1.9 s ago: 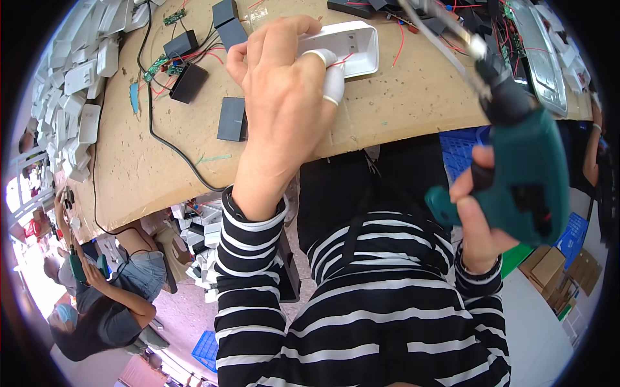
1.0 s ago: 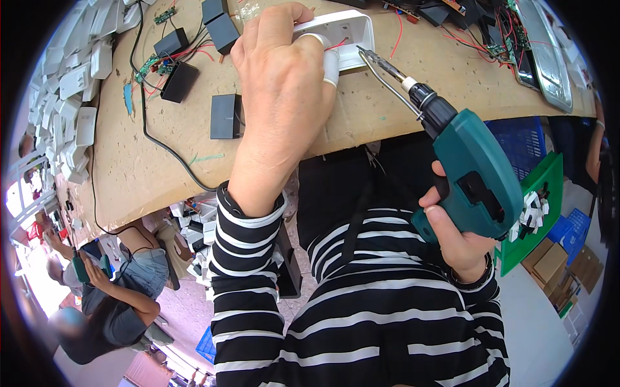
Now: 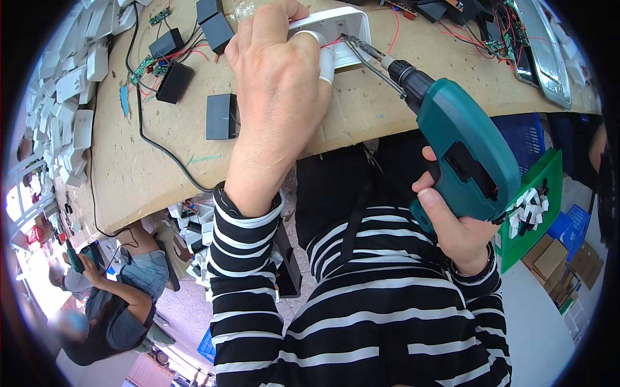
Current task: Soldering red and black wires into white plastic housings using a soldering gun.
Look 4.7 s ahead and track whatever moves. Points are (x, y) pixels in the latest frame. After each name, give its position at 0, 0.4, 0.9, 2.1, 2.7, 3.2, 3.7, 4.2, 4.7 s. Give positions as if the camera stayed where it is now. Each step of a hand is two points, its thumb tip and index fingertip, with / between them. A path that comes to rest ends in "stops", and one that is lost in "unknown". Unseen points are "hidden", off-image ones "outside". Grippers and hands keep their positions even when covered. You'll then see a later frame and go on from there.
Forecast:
green soldering gun: (458, 134) (458, 133) (457, 133) (459, 137) (482, 155) (494, 161) (500, 161) (501, 161) (484, 165)
right hand: (425, 196)/(445, 143) (427, 196)/(437, 162) (426, 195)/(439, 160) (422, 202)/(447, 147) (433, 217)/(461, 157) (445, 215)/(478, 151) (451, 211)/(488, 151) (452, 213)/(491, 151) (438, 220)/(461, 168)

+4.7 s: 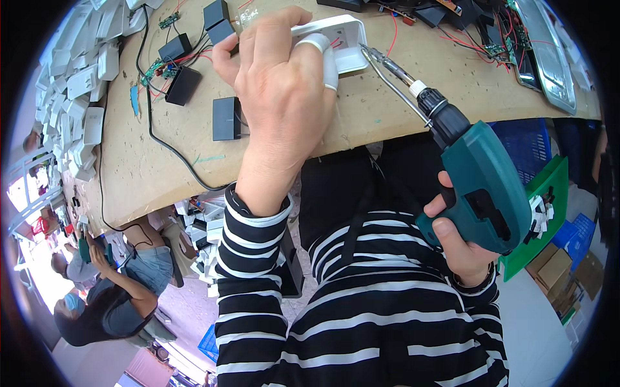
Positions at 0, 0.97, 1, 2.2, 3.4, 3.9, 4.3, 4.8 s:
green soldering gun: (480, 171) (459, 142) (459, 141) (453, 139) (455, 142) (466, 158) (500, 156) (532, 142)
white plastic housing: (320, 47) (322, 47) (322, 47) (322, 47) (322, 46) (320, 45) (318, 44) (271, 57)
right hand: (433, 225)/(456, 173) (426, 198)/(435, 150) (426, 197)/(435, 150) (417, 194)/(430, 171) (422, 196)/(434, 150) (426, 210)/(442, 160) (449, 202)/(484, 145) (491, 172)/(510, 129)

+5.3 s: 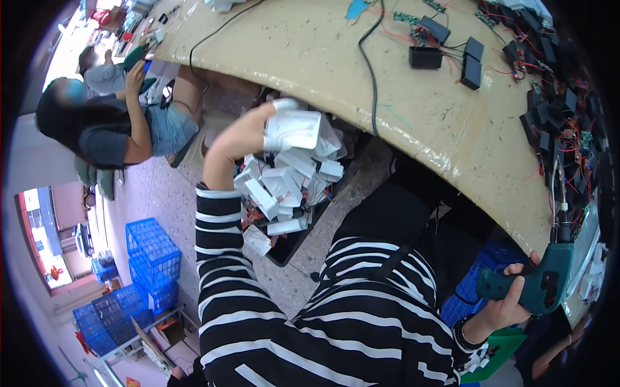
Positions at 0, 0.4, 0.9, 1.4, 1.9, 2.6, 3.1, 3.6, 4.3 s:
green soldering gun: (549, 273) (546, 272) (553, 254) (558, 261) (554, 272) (547, 290) (549, 290) (551, 288) (542, 219)
white plastic housing: hidden hidden hidden outside outside (490, 138) (489, 146) stops
black box module with wires: (425, 58) (425, 58) (425, 58) (425, 58) (425, 58) (425, 58) (425, 58) (425, 58) (423, 101)
left hand: (289, 144)/(295, 106) (277, 138)/(276, 113) outside outside outside (487, 187)/(506, 167) (411, 16)/outside (410, 3)/outside (478, 163)/(491, 159)
right hand: (522, 277)/(545, 261) (520, 277)/(547, 261) (526, 265)/(547, 246) (534, 265)/(549, 249) (527, 279)/(548, 261) (520, 294)/(546, 279) (521, 295)/(546, 278) (522, 293)/(549, 276) (528, 244)/(531, 197)

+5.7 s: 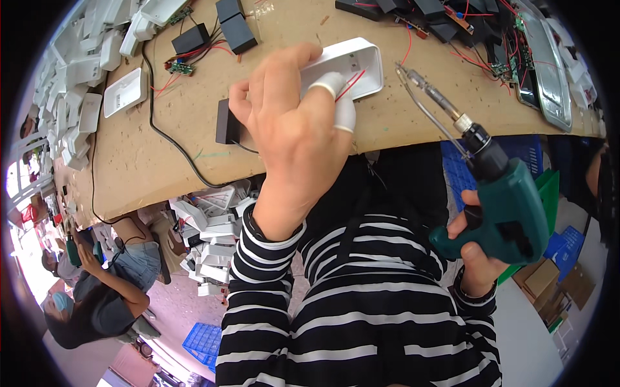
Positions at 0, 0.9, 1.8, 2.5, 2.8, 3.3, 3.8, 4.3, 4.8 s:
green soldering gun: (510, 201) (477, 183) (473, 166) (472, 165) (472, 165) (473, 165) (473, 169) (491, 189) (505, 198)
right hand: (467, 246)/(486, 183) (434, 237)/(458, 177) (436, 222)/(462, 161) (436, 219)/(459, 167) (434, 221)/(454, 173) (435, 221)/(459, 168) (436, 225)/(465, 167) (445, 243)/(478, 177) (460, 247)/(491, 182)

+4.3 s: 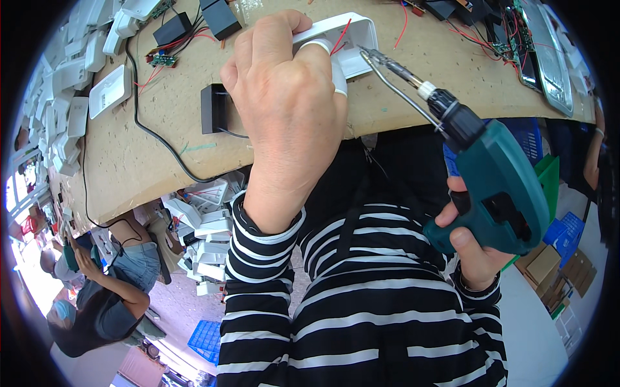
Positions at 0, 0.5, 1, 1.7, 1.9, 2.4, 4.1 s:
green soldering gun: (500, 174) (515, 183) (522, 174) (521, 171) (519, 180) (476, 183) (470, 150)
left hand: (326, 64)/(318, 63) (319, 71)/(314, 63) (326, 83)/(337, 49) (331, 89)/(346, 60) (329, 81)/(336, 61) (321, 55)/(321, 42) (326, 54)/(318, 52)
right hand: (452, 233)/(486, 161) (469, 237)/(499, 166) (480, 224)/(507, 160) (481, 220)/(504, 158) (475, 231)/(501, 163) (430, 241)/(452, 180) (428, 210)/(448, 156)

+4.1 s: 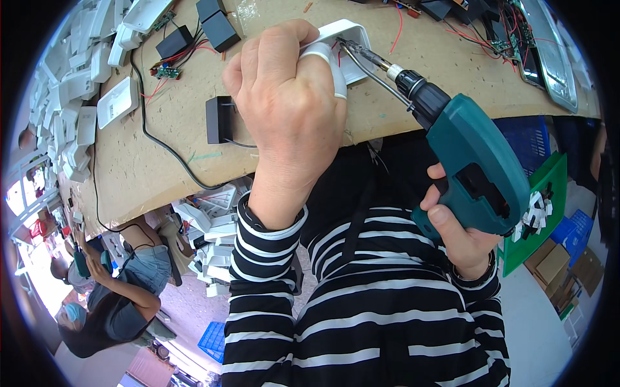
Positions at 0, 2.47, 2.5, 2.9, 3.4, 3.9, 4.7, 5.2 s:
green soldering gun: (470, 153) (478, 163) (480, 165) (502, 183) (520, 175) (531, 171) (529, 168) (535, 144)
white plastic housing: (326, 56) (327, 55) (327, 55) (328, 55) (318, 55) (127, 230) (200, 249) hidden
black box module with wires: (219, 119) (219, 119) (219, 119) (219, 119) (219, 119) (158, 246) hidden hidden
white plastic housing: (117, 102) (117, 102) (117, 102) (117, 102) (117, 102) (117, 102) (117, 102) (113, 114)
left hand: (323, 62)/(315, 61) (318, 65)/(314, 64) (318, 65)/(314, 64) (317, 64)/(315, 62) (317, 93)/(295, 35) (147, 264)/(112, 207) (143, 206)/(129, 193) (99, 112)/(86, 108)
right hand: (428, 213)/(447, 159) (432, 222)/(461, 158) (433, 224)/(463, 159) (450, 235)/(483, 165) (478, 220)/(506, 158) (493, 206)/(522, 149) (493, 211)/(519, 144) (508, 191)/(525, 129)

